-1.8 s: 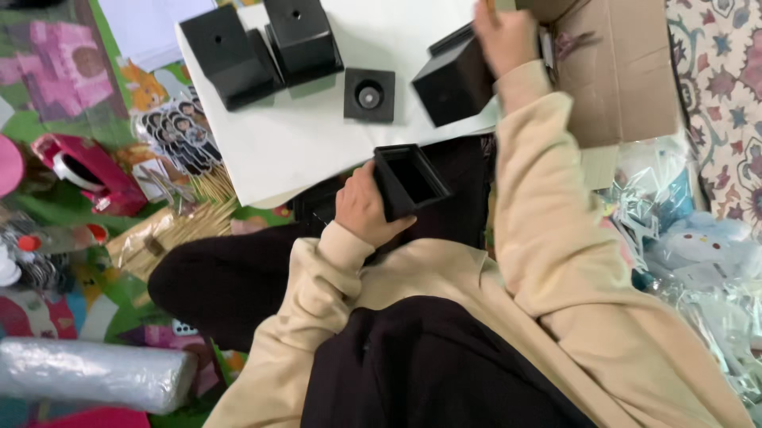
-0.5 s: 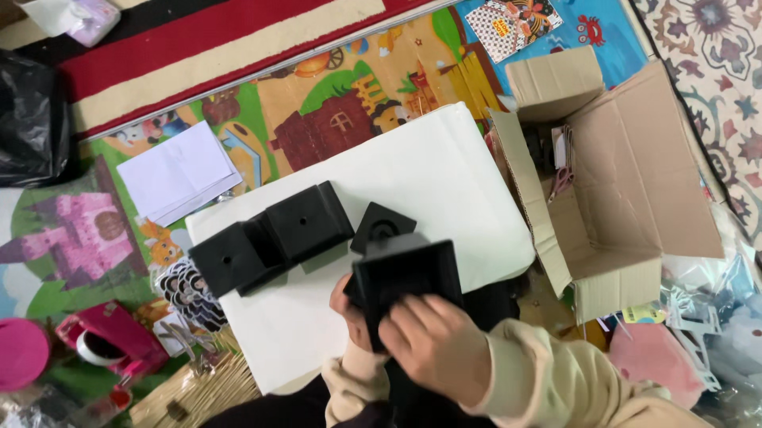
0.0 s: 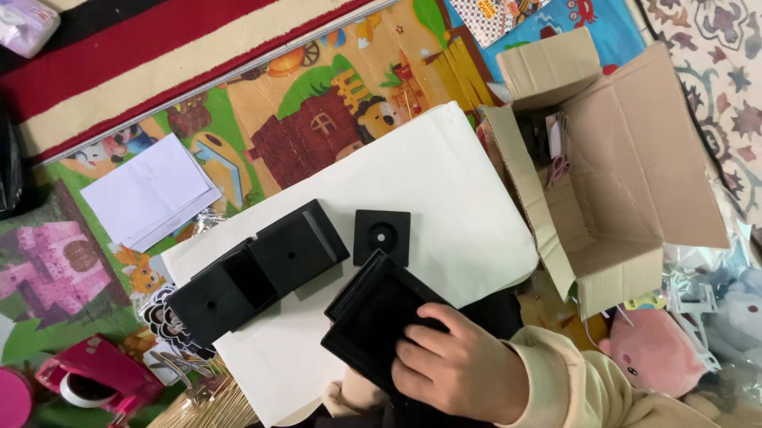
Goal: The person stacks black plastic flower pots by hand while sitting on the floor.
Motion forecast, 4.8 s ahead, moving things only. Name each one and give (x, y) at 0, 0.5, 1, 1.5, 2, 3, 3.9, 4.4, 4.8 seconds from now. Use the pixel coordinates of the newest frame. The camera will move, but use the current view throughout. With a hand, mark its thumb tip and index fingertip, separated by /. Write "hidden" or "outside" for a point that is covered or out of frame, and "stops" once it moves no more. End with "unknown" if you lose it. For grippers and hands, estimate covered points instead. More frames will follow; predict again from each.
black square plastic flower pot: (387, 327) (413, 338) (413, 330) (497, 256) (470, 196) (462, 189) stops
black square plastic flower pot: (345, 300) (364, 294) (392, 285) (441, 269) (427, 217) (442, 212) stops
small black pot with round recessed base: (381, 237) (381, 237) (381, 237) (381, 237) (380, 203) (365, 182) stops
stack of nested black flower pots: hidden hidden hidden hidden hidden hidden (424, 391) (431, 354) (411, 325)
left hand: (338, 379)/(347, 384) (390, 306)/(367, 280) (421, 314)/(346, 285) (461, 310)/(389, 269) (408, 234)/(396, 206) (416, 283)/(395, 261) (457, 274)/(418, 244) (440, 417)/(412, 322) (439, 398)/(380, 329)
right hand: (405, 368)/(402, 374) (416, 347)/(414, 365) (408, 336)/(404, 349) (473, 294)/(479, 292) (452, 247)/(449, 235) outside/(405, 389) outside/(423, 361) (472, 345)/(455, 291) (462, 268)/(443, 289)

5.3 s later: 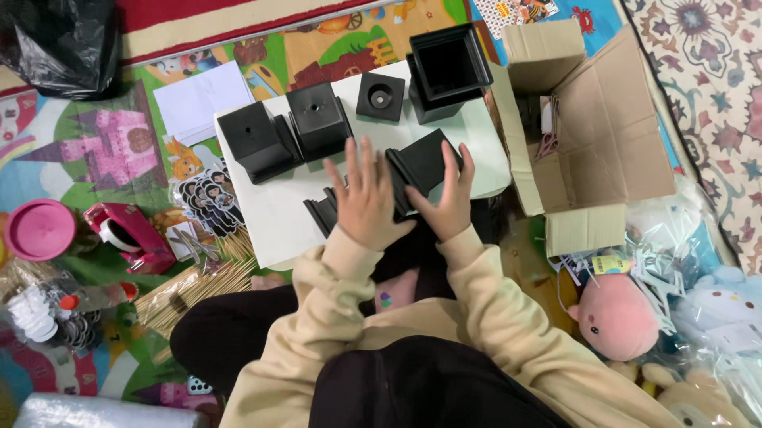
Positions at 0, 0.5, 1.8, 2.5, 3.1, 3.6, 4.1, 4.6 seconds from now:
stack of nested black flower pots: (399, 178) (397, 178) (377, 196) (387, 197) (374, 203) (371, 197) (370, 195) (366, 191)
left hand: (406, 226)/(379, 165) (401, 214)/(387, 153) (389, 260)/(287, 209) (391, 216)/(361, 167) (429, 211)/(388, 137) (425, 162)/(399, 133) (446, 191)/(405, 123) (447, 187)/(408, 126)
right hand: (406, 194)/(450, 144) (405, 190)/(431, 145) (392, 285)/(429, 220) (406, 170)/(440, 162) (387, 142)/(409, 155) (391, 134)/(417, 151) (411, 140)/(423, 143) (409, 141)/(426, 156)

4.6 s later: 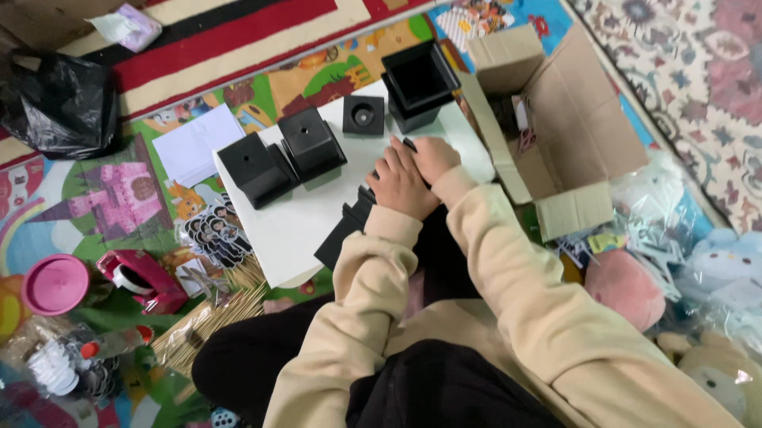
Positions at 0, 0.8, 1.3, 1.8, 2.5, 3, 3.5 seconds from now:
stack of nested black flower pots: (363, 204) (365, 217) (370, 220) (385, 218) (424, 218) (432, 232) (435, 222)
left hand: (437, 190)/(393, 139) (418, 185)/(387, 148) (440, 179)/(394, 145) (458, 170)/(418, 135) (450, 190)/(439, 164) (475, 201)/(465, 173) (470, 190)/(453, 180)
right hand: (396, 154)/(414, 166) (390, 159)/(410, 164) (393, 145)/(418, 159) (408, 146)/(441, 172) (408, 142)/(444, 168) (398, 148)/(438, 147) (413, 131)/(439, 160)

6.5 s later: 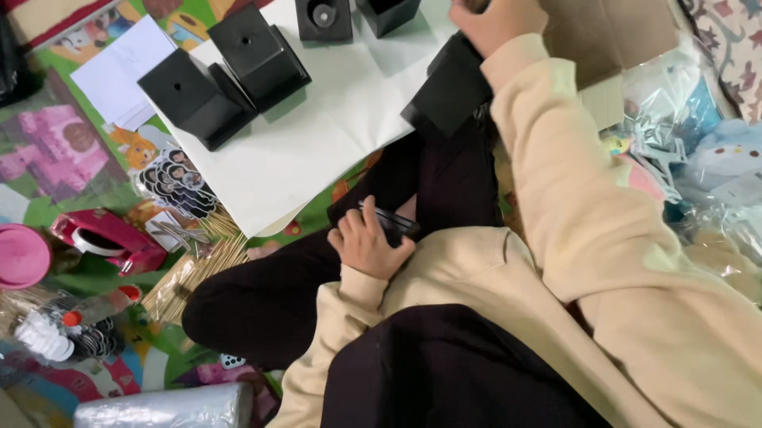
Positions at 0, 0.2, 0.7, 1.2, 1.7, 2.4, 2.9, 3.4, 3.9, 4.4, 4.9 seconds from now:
stack of nested black flower pots: (450, 86) (440, 92) (467, 108) (403, 204) (411, 203) (411, 203) (411, 203) (411, 203) (411, 203) (399, 197) (394, 195)
black square plastic flower pot: (393, 222) (399, 219) (384, 171) (385, 104) (401, 87) (489, 51) (459, 37) (446, 52) (473, 25) (486, 15) (486, 15)
black square plastic flower pot: hidden hidden (358, 195) (357, 130) (383, 115) (380, 163) (378, 103) (408, 92) (435, 68) (447, 55) (447, 55)
left hand: (409, 243)/(368, 204) (414, 239)/(376, 194) (394, 209)/(327, 148) (402, 143)/(361, 64) (412, 152)/(358, 75) (409, 191)/(348, 137) (398, 142)/(334, 91) (447, 124)/(376, 47) (476, 95)/(421, 30) (399, 220)/(372, 182) (406, 239)/(352, 182)
right hand: (450, 5)/(475, 8) (435, 11)/(472, 43) (473, 40)/(504, 69) (412, 178)/(422, 173) (387, 75)/(405, 78) outside (480, 68)/(455, 80) (461, 83)/(444, 97) (494, 53)/(469, 68) (425, 210)/(431, 190) (417, 190)/(430, 187)

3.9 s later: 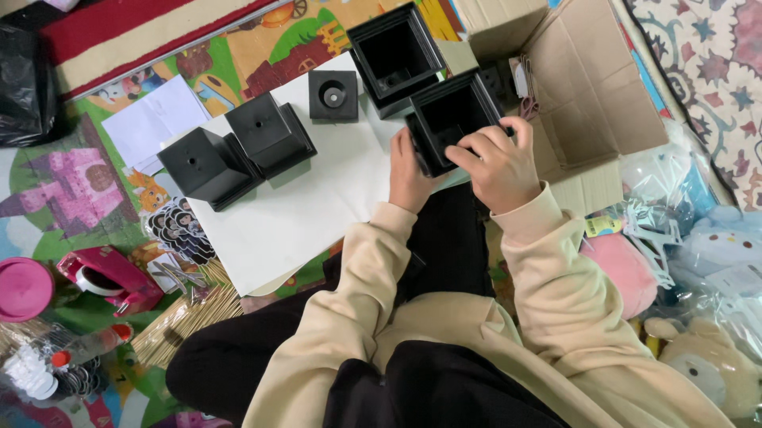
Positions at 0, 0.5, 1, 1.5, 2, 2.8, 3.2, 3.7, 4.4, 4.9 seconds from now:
black square plastic flower pot: (395, 52) (395, 52) (395, 52) (395, 52) (395, 52) (395, 52) (395, 52) (399, 50) (353, 11) (154, 302)
stack of nested black flower pots: (408, 271) (381, 270) (376, 268) (376, 280) (346, 231) (364, 172) stops
black square plastic flower pot: (458, 117) (471, 108) (471, 108) (466, 108) (393, 128) (436, 122) (428, 132) (468, 120) (450, 72) (242, 236)
black square plastic flower pot: (425, 146) (436, 136) (436, 136) (432, 129) (372, 156) (406, 141) hidden hidden hidden (245, 238)
left hand: (461, 174)/(412, 116) (385, 284)/(361, 245) (390, 303)/(339, 249) (392, 324)/(339, 271) (363, 281)/(292, 227) (371, 189)/(323, 186) (380, 157)/(328, 113) (406, 107)/outside (378, 89)/outside (218, 320)/(80, 315)
right hand: (474, 147)/(451, 157) (409, 278)/(417, 257) (401, 260)/(414, 256) (427, 146)/(511, 110) (377, 178)/(436, 129) (402, 164)/(475, 135) (400, 173)/(465, 150) (434, 161)/(496, 147) (404, 145)/(501, 110) (256, 281)/(291, 229)

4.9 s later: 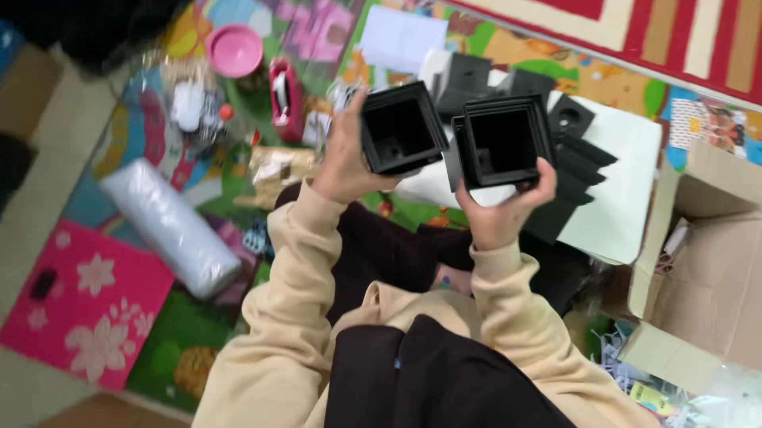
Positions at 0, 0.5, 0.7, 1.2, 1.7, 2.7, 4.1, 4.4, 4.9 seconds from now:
black square plastic flower pot: (401, 127) (427, 125) stops
stack of nested black flower pots: (566, 184) (566, 184) (566, 184) (566, 184) (583, 195) (593, 218) (613, 216) (620, 211) (602, 207)
left hand: (403, 180)/(370, 90) (417, 174)/(411, 73) (422, 180)/(396, 81) (586, 237)/(599, 184) (580, 243)/(592, 174) (592, 253)/(613, 175) (621, 243)/(604, 207) (609, 251)/(605, 197) (584, 258)/(586, 196)
right hand: (460, 178)/(545, 165) (451, 181)/(513, 172) (460, 184)/(529, 174) (632, 163)/(650, 152) (628, 181)/(627, 180) (601, 174)/(602, 196) (643, 165)/(653, 197) (650, 160)/(660, 196) (631, 145)/(643, 187)

